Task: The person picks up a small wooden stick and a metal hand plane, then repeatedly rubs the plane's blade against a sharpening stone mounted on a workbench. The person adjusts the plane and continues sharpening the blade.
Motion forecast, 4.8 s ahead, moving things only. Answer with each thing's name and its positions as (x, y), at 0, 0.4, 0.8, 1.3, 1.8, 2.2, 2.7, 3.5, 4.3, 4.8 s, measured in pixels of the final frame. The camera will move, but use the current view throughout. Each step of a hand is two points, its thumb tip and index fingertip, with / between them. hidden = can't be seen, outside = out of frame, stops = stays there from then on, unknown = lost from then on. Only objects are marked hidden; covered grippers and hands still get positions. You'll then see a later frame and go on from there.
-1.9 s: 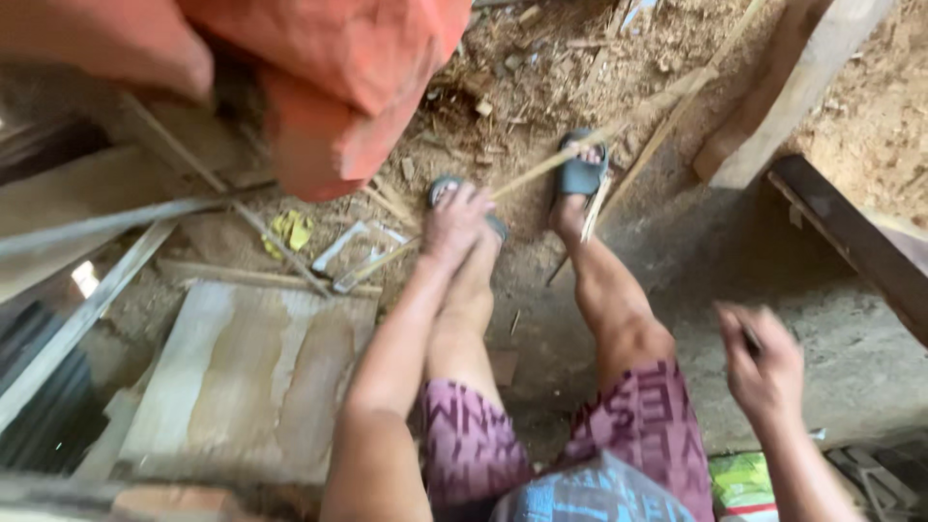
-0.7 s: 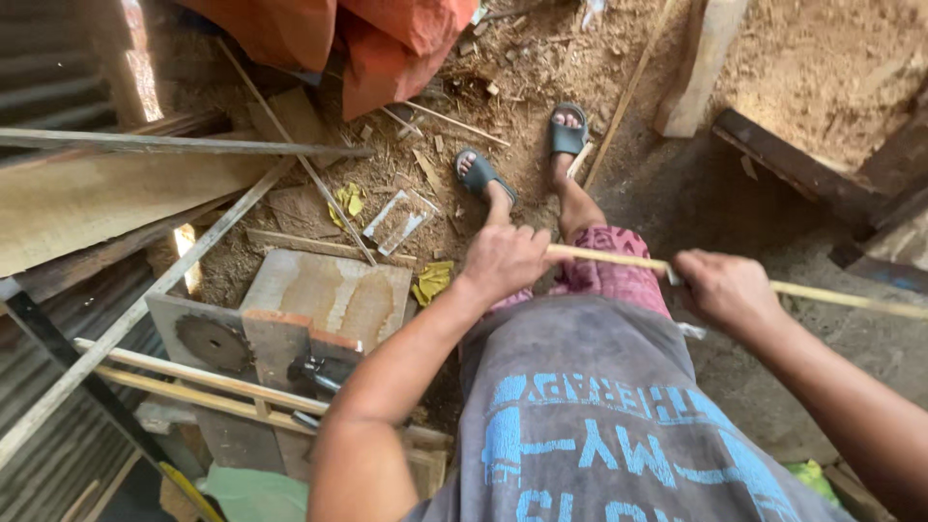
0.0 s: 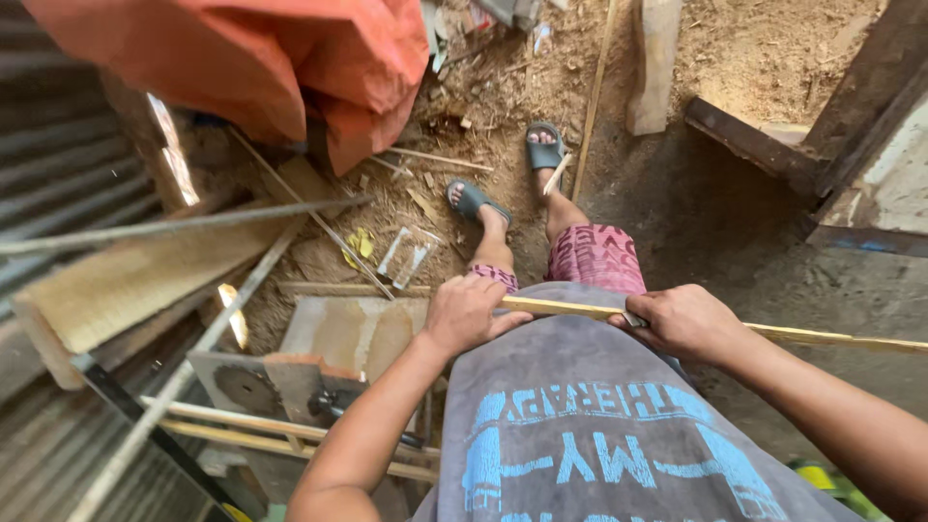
flat pale yellow wooden slat: (696, 325) (637, 241) (780, 150) (776, 134) (773, 124) (765, 125) (767, 149) (778, 199) (693, 196) (632, 259)
metal plane blade in holder: (635, 319) (721, 237) (798, 164) (800, 160) (799, 150) (791, 156) (793, 181) (800, 212) (702, 184) hidden
small bluish-white wood strip: hidden hidden hidden outside outside outside (615, 9) (603, 54) hidden hidden
flat pinkish-brown wood offcut: hidden hidden hidden hidden hidden hidden outside (628, 61) hidden hidden
left hand: (526, 316)/(499, 296) (553, 190)/(546, 135) (598, 74)/(592, 74) (594, 20)/(577, 3) (622, 48)/(594, 39) (604, 32)/(593, 45) outside (627, 91)/(604, 83) (613, 188)/(606, 190) (619, 313)/(613, 294)
right hand: (615, 326)/(637, 319) (656, 256)/(664, 273) (782, 152)/(768, 175) (782, 147)/(770, 169) (778, 138)/(764, 158) (773, 144)/(758, 162) (774, 168)/(759, 184) (785, 197)/(766, 213) (682, 186)/(689, 202) (634, 273)/(636, 262)

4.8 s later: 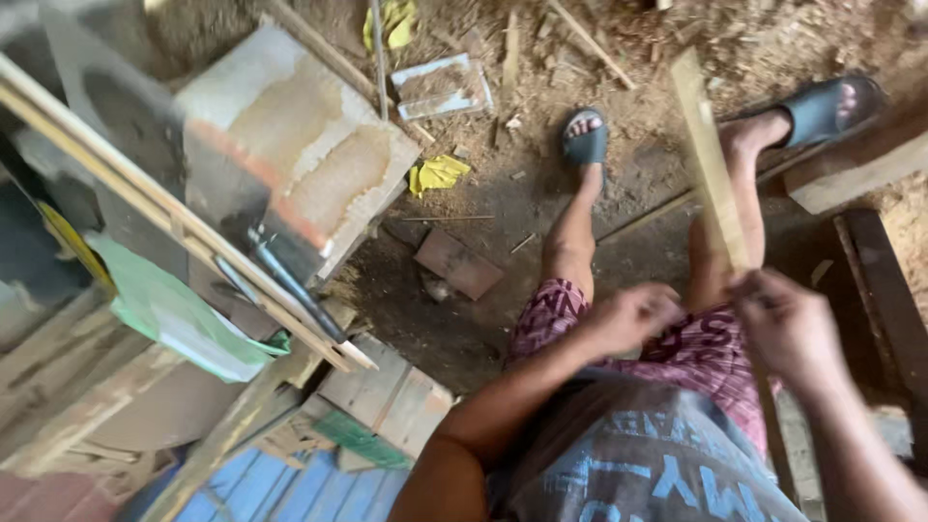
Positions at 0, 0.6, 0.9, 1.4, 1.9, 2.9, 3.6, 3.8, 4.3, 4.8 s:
flat pale yellow wooden slat: (742, 283) (773, 454) (684, 491) (564, 420) (465, 201) hidden hidden hidden hidden hidden
long thin wooden strip: (682, 200) (682, 200) (682, 200) (682, 200) (682, 200) (630, 193) (618, 196) (615, 195) (627, 177) (613, 183)
metal plane blade in holder: hidden hidden hidden (699, 439) (634, 418) (651, 366) (639, 376) (637, 369) (632, 352) (644, 342)
left hand: (679, 314)/(679, 296) (681, 420)/(700, 409) (565, 456)/(563, 445) (536, 431)/(533, 426) (483, 239)/(467, 219) (585, 228)/(580, 233) (571, 234)/(566, 235) (569, 237)/(564, 244) (578, 226)/(573, 235) (570, 238)/(566, 245)
right hand: (736, 295)/(739, 288) (859, 382)/(851, 382) (871, 424)/(851, 428) (695, 403)/(686, 404) (641, 392)/(626, 390) (664, 350)/(652, 347) (649, 361)/(639, 355) (645, 358)/(635, 352) (633, 341)/(624, 334) (645, 331)/(634, 326)

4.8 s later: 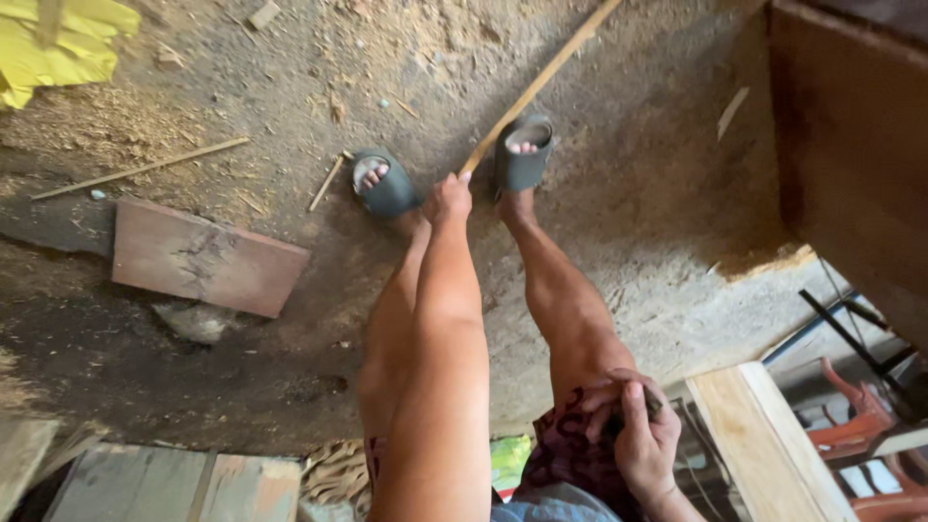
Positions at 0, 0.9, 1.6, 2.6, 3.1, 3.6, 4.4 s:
long thin wooden strip: (544, 78) (527, 127) (471, 142) outside (536, 508) (857, 452) outside
metal plane blade in holder: (634, 409) (606, 449) (662, 393) outside outside hidden hidden
left hand: (465, 172)/(457, 182) (439, 217)/(436, 230) (365, 276)/(342, 286) outside outside outside outside
right hand: (634, 388)/(611, 372) (591, 410)/(591, 381) (630, 356)/(657, 390) outside outside outside outside

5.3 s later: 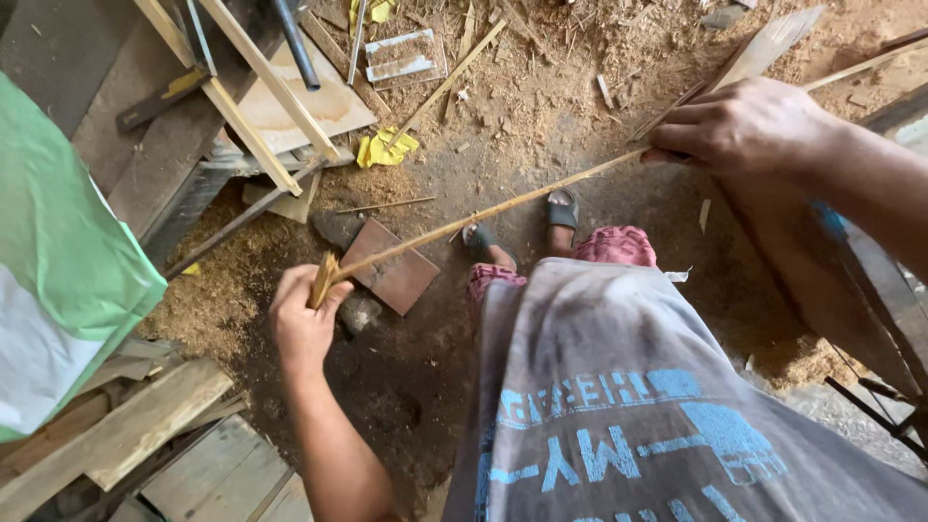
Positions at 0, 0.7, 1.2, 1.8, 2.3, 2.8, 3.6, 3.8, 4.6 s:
long thin wooden strip: (631, 157) (615, 204) (605, 167) (519, 73) (559, 180) (638, 111) (669, 85) stops
metal plane blade in holder: hidden hidden hidden hidden (727, 76) outside (553, 187) (556, 213) hidden
short yellow wooden stick: hidden hidden hidden hidden hidden (436, 76) (357, 204) (350, 202) (460, 267)
left hand: (353, 284)/(325, 267) (432, 153)/(387, 109) (467, 244)/(436, 252) (464, 231)/(455, 249) (417, 244)/(412, 242) (411, 167)/(405, 185) (484, 222)/(430, 217) (505, 234)/(445, 231) (498, 291)/(451, 277)
right hand: (666, 169)/(656, 142) (676, 205)/(663, 178) (652, 167)/(636, 140) (567, 17)/(584, 20) (735, 149)/(715, 163) outside/(594, 10) (534, 211)/(541, 238) (526, 227)/(545, 255) (578, 286)/(579, 270)

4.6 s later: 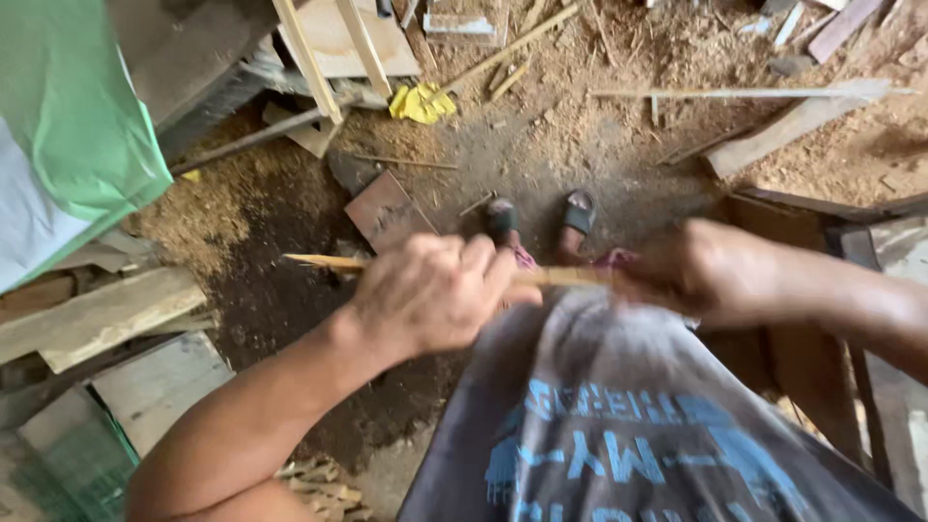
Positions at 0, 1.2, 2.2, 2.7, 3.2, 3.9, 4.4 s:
short yellow wooden stick: (493, 274) (843, 490) outside outside outside outside outside
left hand: (528, 304)/(483, 283) (830, 501)/(833, 482) outside outside outside outside outside
right hand: (616, 309)/(618, 292) outside/(850, 519) outside outside outside outside outside

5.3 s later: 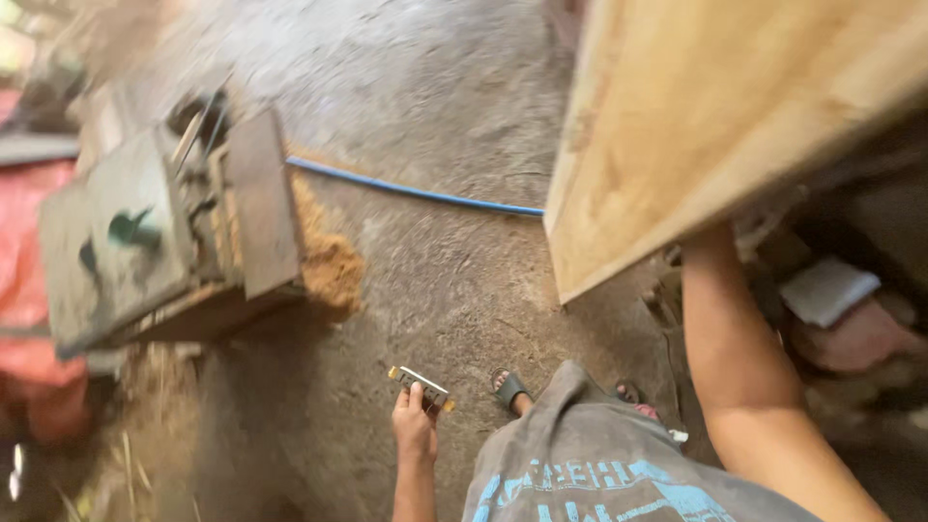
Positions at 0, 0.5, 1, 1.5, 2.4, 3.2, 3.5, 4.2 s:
metal plane blade in holder: (422, 387) (416, 404) (418, 404) (346, 380) (78, 513) (31, 397) (45, 361) (100, 298)
short yellow wooden stick: (419, 391) (414, 408) (417, 409) (345, 384) (77, 519) (30, 399) (44, 364) (99, 300)
left hand: (414, 385)/(421, 380) (408, 403)/(416, 400) (411, 403)/(419, 402) (342, 383)/(350, 377) outside/(99, 517) (21, 404)/(38, 395) (37, 364)/(53, 359) (93, 298)/(107, 300)
right hand: (707, 149)/(712, 134) (664, 123)/(663, 116) (675, 134)/(674, 129) (622, 240)/(624, 235) (89, 521)/(97, 515) (33, 410)/(40, 404) (46, 376)/(52, 371) (192, 277)/(199, 278)

